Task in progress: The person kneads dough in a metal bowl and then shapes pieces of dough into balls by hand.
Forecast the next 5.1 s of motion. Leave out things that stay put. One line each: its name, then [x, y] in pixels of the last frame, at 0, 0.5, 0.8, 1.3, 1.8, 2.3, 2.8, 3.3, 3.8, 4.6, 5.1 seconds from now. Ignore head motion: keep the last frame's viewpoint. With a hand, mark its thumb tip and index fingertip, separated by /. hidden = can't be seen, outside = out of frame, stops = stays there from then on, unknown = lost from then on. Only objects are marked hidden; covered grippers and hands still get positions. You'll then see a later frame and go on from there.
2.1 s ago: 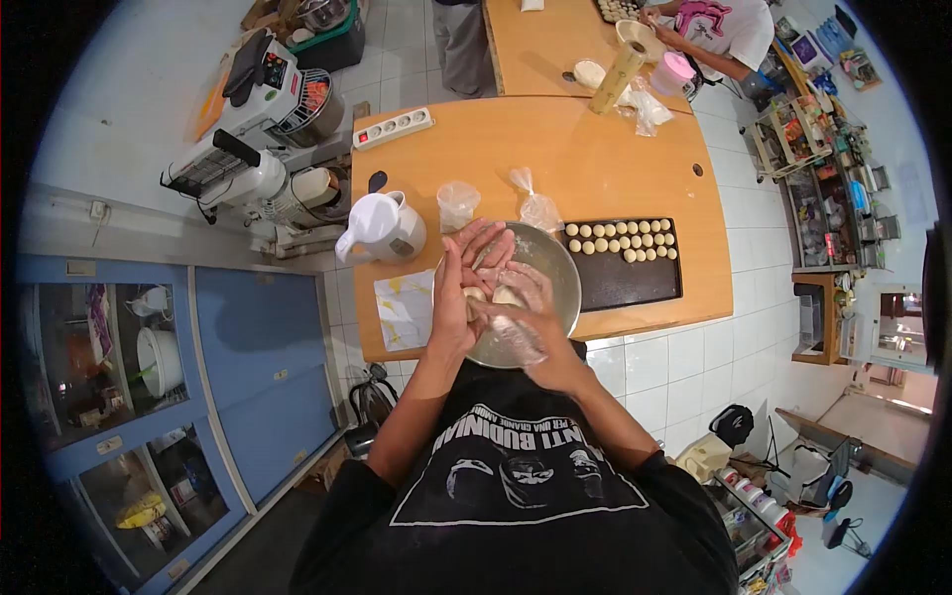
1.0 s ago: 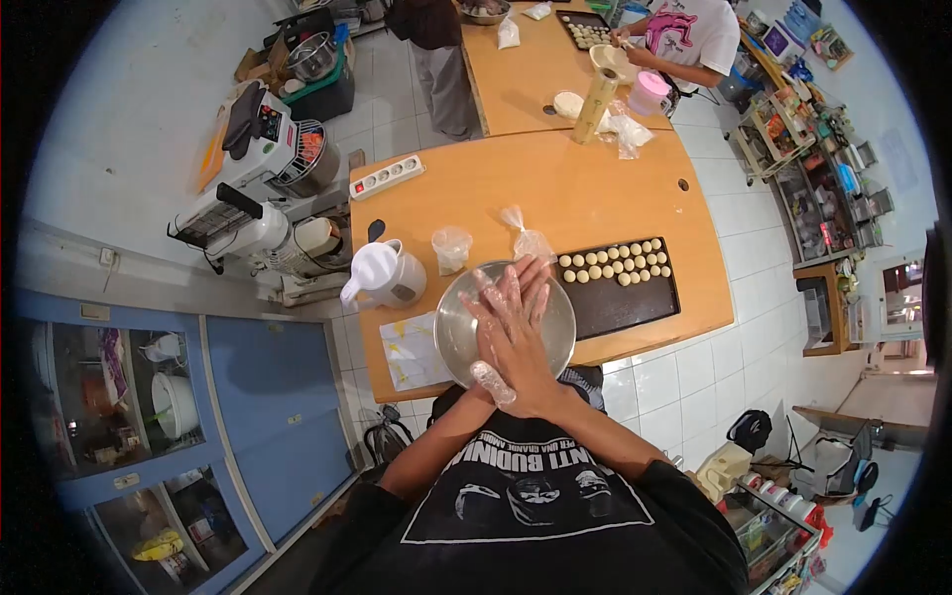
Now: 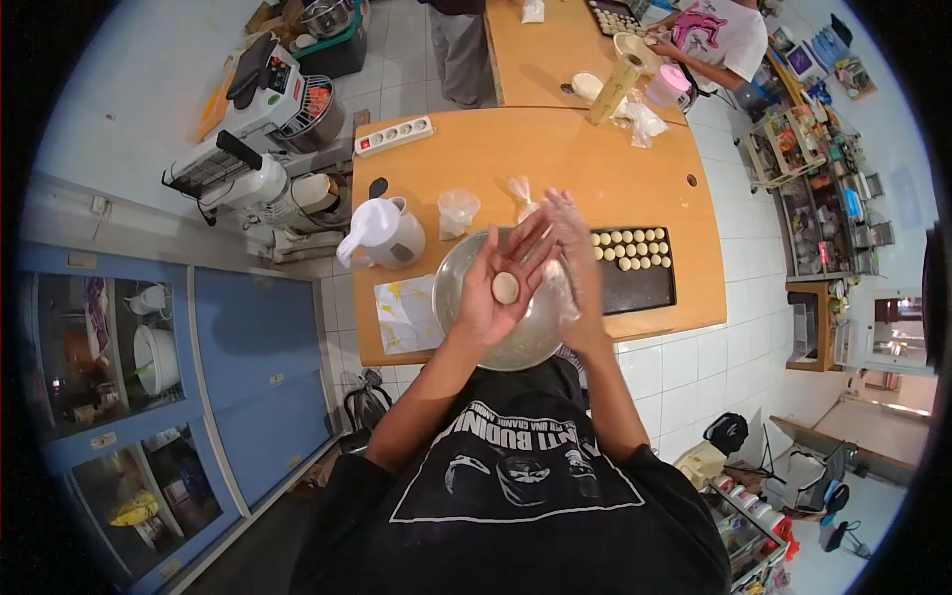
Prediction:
small dough ball: [506, 287] [503, 305] [503, 313] [488, 308] [486, 301] [481, 294] [484, 301] [481, 290] hidden hidden hidden
left hand: [489, 228]/[534, 220] [477, 238]/[544, 228] [486, 250]/[550, 238] [455, 251]/[510, 232] [453, 245]/[504, 228] [442, 237]/[499, 215] [464, 233]/[522, 229] [453, 230]/[507, 219] unknown
right hand: [539, 274]/[547, 208] [519, 333]/[512, 297] [519, 330]/[514, 300] [502, 314]/[503, 292] [499, 325]/[490, 298] [481, 337]/[475, 300] [482, 331]/[482, 288] [493, 327]/[476, 287] [471, 304]/[473, 243] [511, 285]/[508, 226] [488, 337]/[484, 253]

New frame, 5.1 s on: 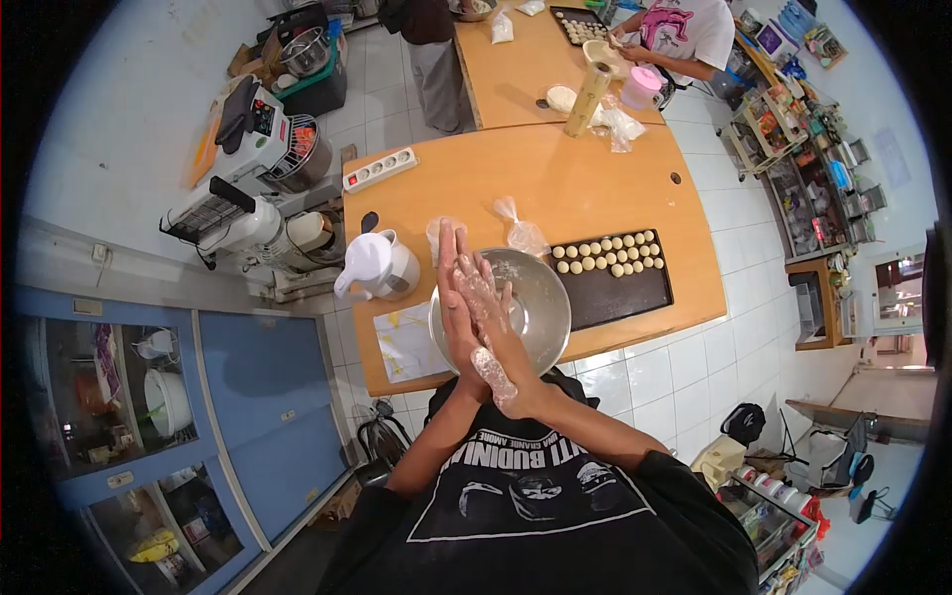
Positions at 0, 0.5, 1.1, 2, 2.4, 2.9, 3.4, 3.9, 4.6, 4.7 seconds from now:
left hand: [438, 293]/[445, 239] [548, 312]/[506, 222] [560, 336]/[505, 221] [533, 338]/[488, 242] [431, 322]/[440, 227] [350, 360]/[390, 263] [352, 392]/[393, 284] [368, 348]/[386, 265] [323, 329]/[360, 257] [327, 322]/[362, 256]
right hand: [474, 356]/[464, 277] [513, 323]/[513, 252] [580, 319]/[524, 247] [534, 318]/[511, 252] [481, 312]/[471, 256] [423, 308]/[412, 261] [405, 321]/[403, 275] [401, 317]/[404, 269] [394, 325]/[395, 277] [399, 331]/[395, 283]

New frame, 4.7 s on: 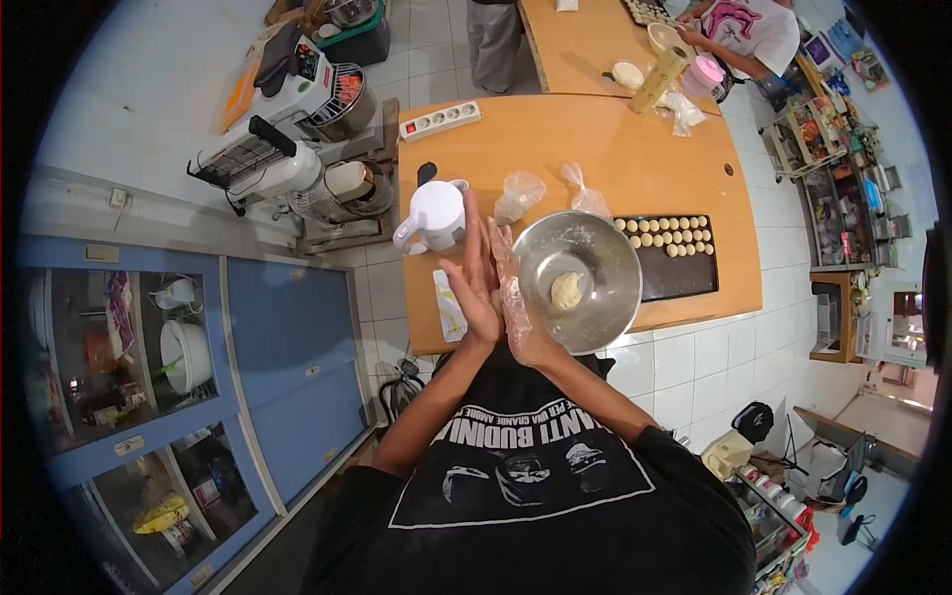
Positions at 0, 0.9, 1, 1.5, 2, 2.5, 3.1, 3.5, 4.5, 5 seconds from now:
small dough ball: hidden hidden hidden [483, 299] [500, 300] [500, 282] hidden hidden [489, 311] [499, 322]
left hand: [431, 266]/[465, 198] [472, 290]/[476, 201] [446, 242]/[477, 199] [442, 229]/[505, 199] [467, 240]/[531, 222] [480, 240]/[519, 229] [492, 270]/[500, 234] [506, 278]/[509, 230] [475, 253]/[521, 226] [479, 265]/[532, 248]
right hand: [507, 284]/[498, 231] [508, 267]/[500, 209] [495, 277]/[493, 216] [517, 311]/[516, 276] [512, 313]/[506, 291] [532, 269]/[531, 237] [497, 272]/[495, 202] [507, 271]/[516, 200] [483, 331]/[477, 264] [521, 341]/[515, 322]

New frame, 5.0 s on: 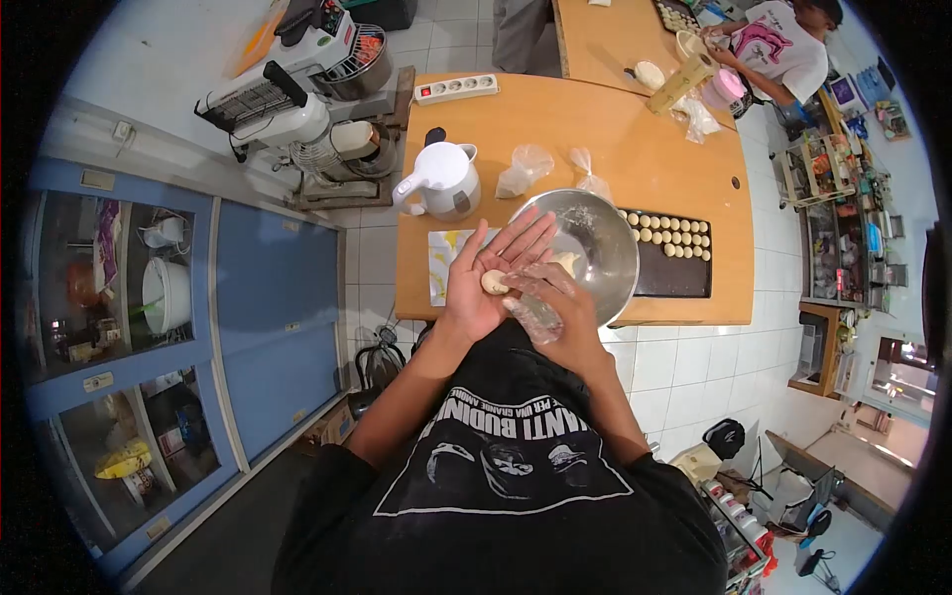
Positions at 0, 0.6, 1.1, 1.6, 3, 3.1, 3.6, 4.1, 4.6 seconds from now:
small dough ball: [494, 281] [483, 287] [473, 280] [469, 276] [482, 266] [484, 267] [487, 266] [496, 265] [499, 260]
left hand: [482, 220]/[537, 212] [463, 232]/[517, 223] [458, 227]/[509, 226] [449, 223]/[502, 224] [459, 225]/[510, 223] [460, 226]/[513, 224] [468, 226]/[517, 226] [478, 224]/[524, 228] [486, 222]/[527, 216]
right hand: [515, 305]/[511, 283] [490, 304]/[490, 278] [492, 291]/[488, 273] [488, 285]/[486, 267] [499, 276]/[499, 257] [499, 279]/[501, 258] [505, 279]/[505, 263] [511, 278]/[513, 263] [510, 273]/[514, 255]

